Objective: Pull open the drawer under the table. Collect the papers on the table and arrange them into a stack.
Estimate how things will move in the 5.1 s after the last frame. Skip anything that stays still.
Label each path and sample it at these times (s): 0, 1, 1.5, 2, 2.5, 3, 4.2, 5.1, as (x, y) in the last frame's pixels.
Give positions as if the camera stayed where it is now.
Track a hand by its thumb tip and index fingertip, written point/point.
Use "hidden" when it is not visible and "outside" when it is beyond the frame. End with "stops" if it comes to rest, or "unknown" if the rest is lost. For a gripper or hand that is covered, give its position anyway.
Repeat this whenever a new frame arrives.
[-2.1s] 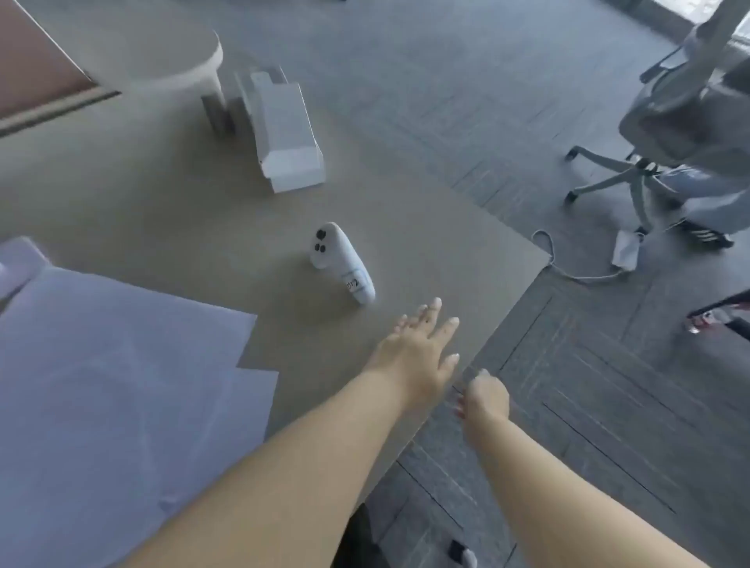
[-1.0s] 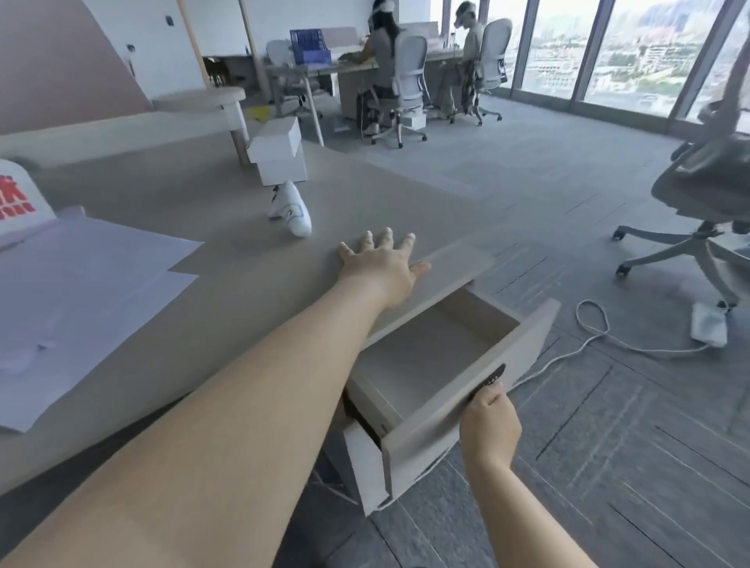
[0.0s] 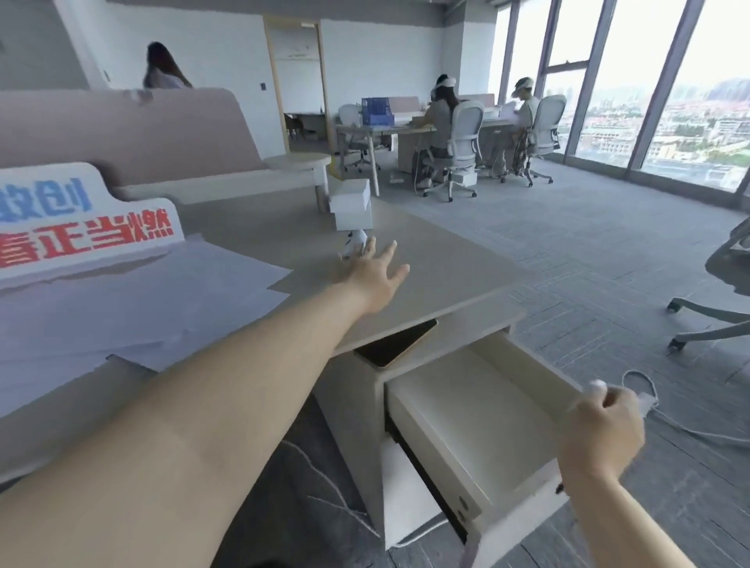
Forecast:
bunch of white paper sheets: (123, 310) (7, 362) outside outside outside outside outside (1, 337)
left hand: (405, 265)/(391, 240) (34, 344)/(14, 323) outside outside outside outside outside outside
right hand: (607, 380)/(588, 392) (168, 326)/(182, 308) (148, 324)/(179, 301) (148, 294)/(190, 287) (124, 292)/(122, 307) (115, 279)/(127, 280) (71, 290)/(70, 287) (98, 274)/(93, 284)

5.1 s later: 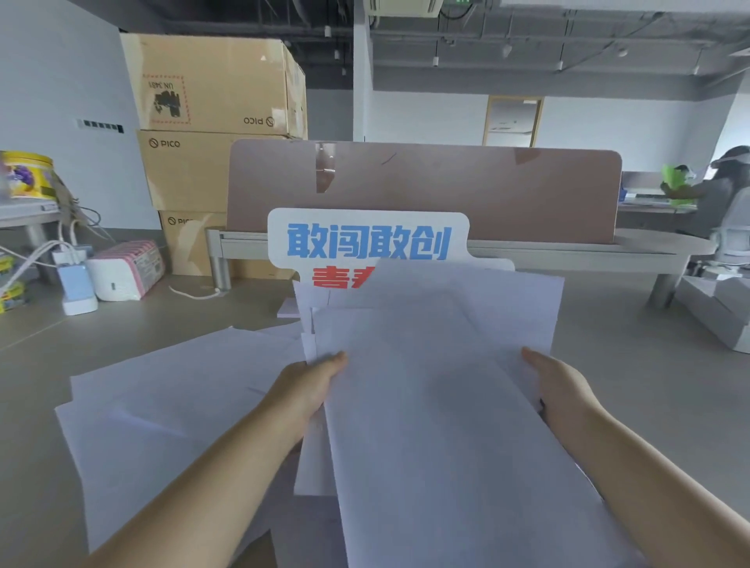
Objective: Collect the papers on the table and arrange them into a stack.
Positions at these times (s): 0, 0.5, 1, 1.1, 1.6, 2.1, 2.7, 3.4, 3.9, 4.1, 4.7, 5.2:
bunch of white paper sheets: (439, 410) (429, 410) (434, 445) (433, 454) (427, 455) (427, 456) (445, 446) (423, 415) (438, 418) (432, 432) (431, 431) (419, 423)
left hand: (344, 352)/(343, 367) (330, 348)/(343, 353) (326, 388)/(326, 376) (331, 388)/(329, 382) (333, 378)/(332, 381) (345, 378)/(346, 374) (336, 392)/(349, 382) (341, 387)/(349, 380) (343, 353)/(359, 362) (359, 368)/(360, 367) (329, 371)/(343, 374) (348, 381)/(353, 366)
right hand: (513, 352)/(501, 360) (505, 380)/(487, 375) (531, 382)/(528, 390) (556, 379)/(554, 383) (517, 397)/(518, 407) (515, 425)/(512, 420) (576, 306)/(574, 307) (683, 88)/(671, 111) (535, 349)/(538, 352) (513, 384)/(506, 383) (563, 389)/(569, 346) (553, 330)/(534, 371)

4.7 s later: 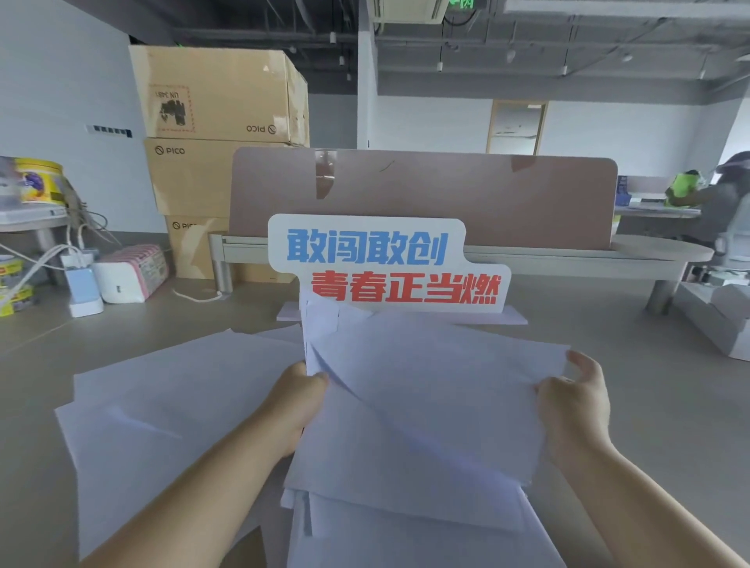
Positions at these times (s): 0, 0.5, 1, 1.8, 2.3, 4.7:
bunch of white paper sheets: (422, 433) (411, 425) (427, 409) (443, 437) (455, 416) (393, 398)
left hand: (324, 374)/(338, 376) (342, 384)/(347, 369) (370, 363)/(377, 349) (329, 387)/(292, 361) (320, 393)/(289, 360) (317, 346)/(320, 336)
right hand: (551, 393)/(559, 352) (541, 336)/(522, 375) (481, 385)/(471, 380) (507, 392)/(500, 394) (511, 373)/(515, 378) (450, 386)/(436, 379)

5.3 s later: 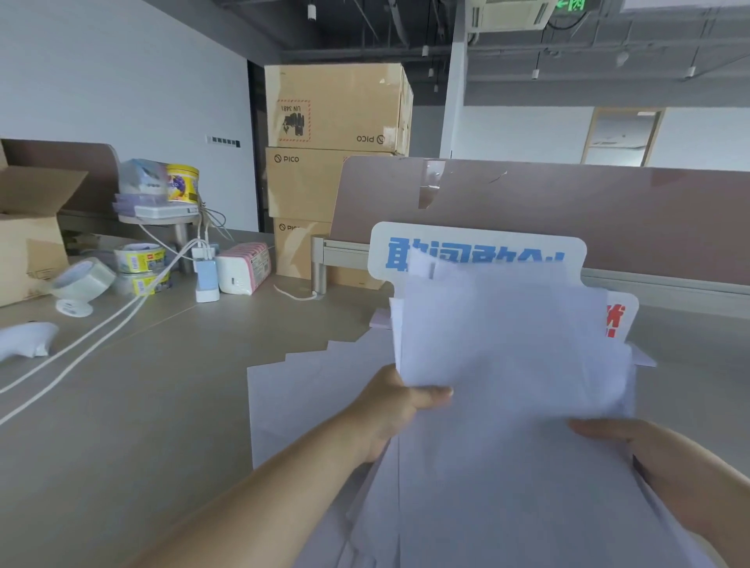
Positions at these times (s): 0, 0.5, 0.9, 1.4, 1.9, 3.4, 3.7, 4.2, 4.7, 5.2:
bunch of white paper sheets: (510, 422) (523, 459) (531, 449) (501, 467) (480, 480) (494, 446) (525, 435) (508, 435) (554, 290) (615, 160)
left hand: (452, 397)/(456, 376) (395, 383)/(370, 399) (385, 385)/(349, 367) (389, 349)/(384, 343) (381, 383)/(339, 371) (402, 367)/(389, 353) (381, 364)/(373, 363) (430, 397)/(435, 387) (459, 277)/(478, 248) (501, 177)/(515, 175)
right hand: (568, 435)/(550, 425) (584, 443)/(572, 438) (602, 438)/(590, 430) (579, 432)/(560, 418) (593, 434)/(587, 433) (559, 457)/(545, 441) (595, 428)/(575, 405) (574, 425)/(556, 405) (627, 277)/(617, 275) (690, 193)/(685, 193)

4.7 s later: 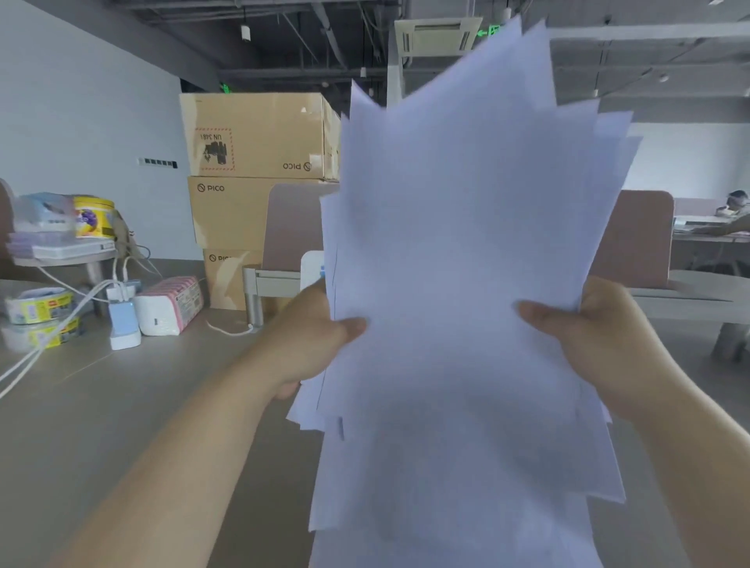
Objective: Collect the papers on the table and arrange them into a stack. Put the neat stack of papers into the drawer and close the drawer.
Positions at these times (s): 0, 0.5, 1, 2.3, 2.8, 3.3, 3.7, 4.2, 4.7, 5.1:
bunch of white paper sheets: (457, 322) (490, 202) (466, 292) (462, 307) (461, 332) (454, 334) (446, 347) (434, 374) (439, 378) (420, 446)
left hand: (369, 314)/(383, 286) (393, 219)/(403, 218) (411, 217)/(409, 203) (408, 211)/(401, 191) (387, 241)/(396, 224) (384, 329)/(390, 328) (393, 389)/(396, 381) (379, 385)/(386, 393) (393, 399)/(396, 377) (342, 427)/(345, 424)
right hand: (519, 305)/(510, 304) (558, 229)/(551, 230) (537, 255)/(534, 243) (528, 240)/(519, 232) (528, 280)/(514, 275) (518, 344)/(506, 351) (495, 391)/(478, 394) (498, 410)/(477, 396) (485, 407)/(472, 385) (540, 435)/(529, 436)

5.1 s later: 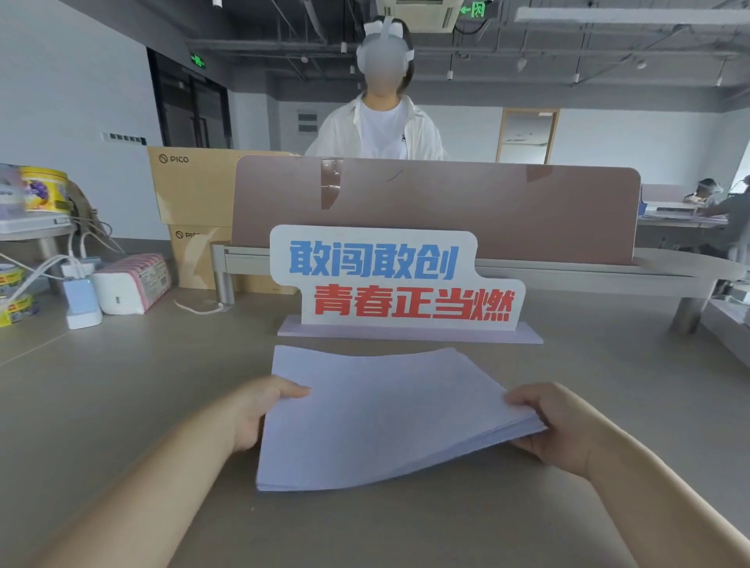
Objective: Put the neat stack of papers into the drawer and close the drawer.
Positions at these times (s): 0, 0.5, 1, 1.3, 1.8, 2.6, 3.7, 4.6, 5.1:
bunch of white paper sheets: (387, 416) (396, 340) (417, 350) (417, 355) (433, 365) (376, 419) (401, 302) (421, 352) (453, 337)
left hand: (309, 399)/(314, 397) (308, 331)/(309, 313) (313, 315)/(319, 298) (322, 334)/(327, 307) (329, 360)/(325, 356) (311, 383)/(314, 375) (326, 306)/(332, 285) (359, 332)/(366, 342) (388, 369)/(390, 353)
right hand: (503, 402)/(492, 403) (499, 364)/(482, 349) (534, 324)/(509, 318) (525, 350)/(493, 326) (518, 337)/(502, 336) (480, 369)/(446, 398) (478, 331)/(462, 326) (485, 335)/(459, 336) (501, 336)/(492, 330)

